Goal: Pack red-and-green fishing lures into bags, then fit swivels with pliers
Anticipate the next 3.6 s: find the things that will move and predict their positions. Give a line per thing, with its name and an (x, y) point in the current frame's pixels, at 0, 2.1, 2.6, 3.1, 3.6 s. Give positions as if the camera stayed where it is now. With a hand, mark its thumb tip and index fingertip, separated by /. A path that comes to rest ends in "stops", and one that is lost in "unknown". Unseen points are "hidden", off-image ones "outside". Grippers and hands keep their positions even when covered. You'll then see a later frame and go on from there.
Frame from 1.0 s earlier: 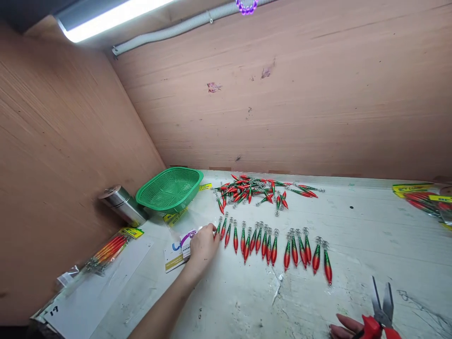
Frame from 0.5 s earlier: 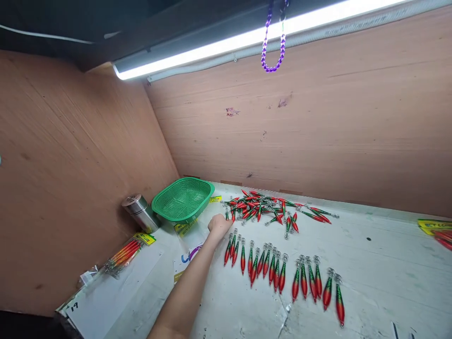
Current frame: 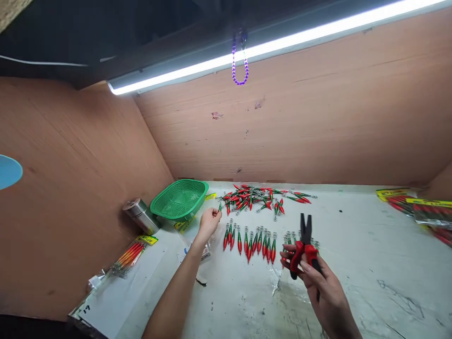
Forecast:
red-handled pliers: (306, 249) hidden hidden (287, 271) (287, 270)
red-and-green fishing lure: hidden (232, 208) (260, 232) (262, 238) (262, 238)
left hand: (224, 212)/(221, 211) (234, 207)/(230, 207) (261, 233)/(252, 237) (261, 234)/(265, 240) (268, 239)/(262, 240)

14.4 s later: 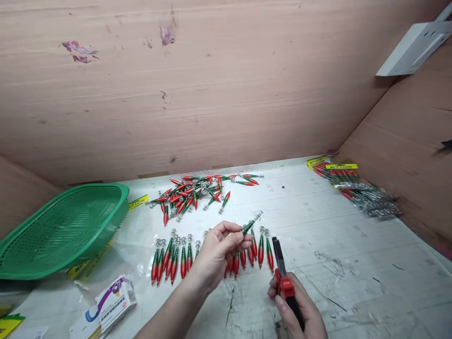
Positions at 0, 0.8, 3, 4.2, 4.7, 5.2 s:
red-handled pliers: (285, 281) (284, 278) (292, 281) (291, 282) (283, 277) (275, 272)
red-and-green fishing lure: (246, 230) (237, 223) hidden hidden hidden hidden
red-and-green fishing lure: (225, 201) (225, 201) (262, 241) (235, 278) (156, 335) (158, 330)
left hand: (249, 233)/(237, 230) (233, 231)/(234, 224) (259, 249)/(249, 245) (232, 284)/(229, 279) outside/(156, 338) (174, 317)/(181, 276)
right hand: (278, 291)/(270, 286) (277, 289)/(271, 289) (285, 290)/(277, 281) (285, 294)/(280, 283) unknown

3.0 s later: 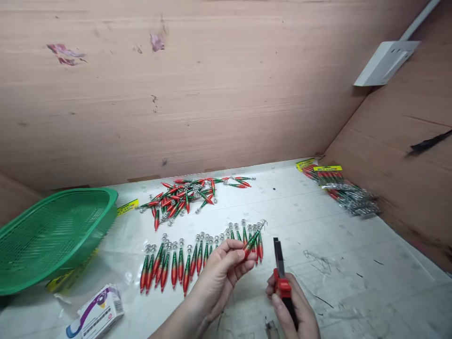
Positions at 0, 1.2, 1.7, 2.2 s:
red-handled pliers: (282, 282) (281, 282) (273, 278) (265, 273)
red-and-green fishing lure: (251, 243) (226, 281) outside outside
left hand: (249, 251)/(240, 248) (223, 288)/(220, 283) outside (164, 326)/(172, 282)

